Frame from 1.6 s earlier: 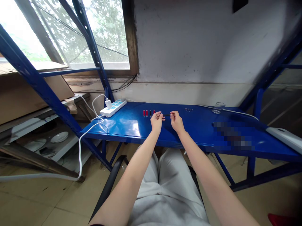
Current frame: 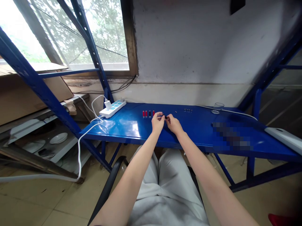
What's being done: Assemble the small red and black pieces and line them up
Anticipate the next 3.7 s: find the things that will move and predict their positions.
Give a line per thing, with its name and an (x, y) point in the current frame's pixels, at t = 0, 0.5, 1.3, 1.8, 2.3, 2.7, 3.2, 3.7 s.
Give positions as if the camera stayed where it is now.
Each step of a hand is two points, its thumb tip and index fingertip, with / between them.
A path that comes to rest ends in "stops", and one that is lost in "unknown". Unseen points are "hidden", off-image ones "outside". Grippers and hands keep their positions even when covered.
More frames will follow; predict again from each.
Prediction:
small black cylindrical piece: (167, 117) (164, 115) (158, 114) stops
small thin screwdriver: (160, 116) (152, 118) (151, 119) (154, 118) (160, 123) (160, 122) (160, 122) (154, 120)
left hand: (164, 116)/(162, 113) (151, 115)/(152, 114) (149, 118)/(150, 115) (152, 117)/(154, 117) (160, 122)/(162, 123) (160, 122)/(162, 123) (160, 122)/(162, 123) (152, 117)/(154, 117)
right hand: (166, 120)/(166, 119) (163, 118)/(165, 118) (157, 117)/(158, 117) (161, 120)/(162, 119) (165, 123)/(163, 124) (165, 123)/(163, 124) (165, 123)/(163, 124) (163, 122)/(161, 122)

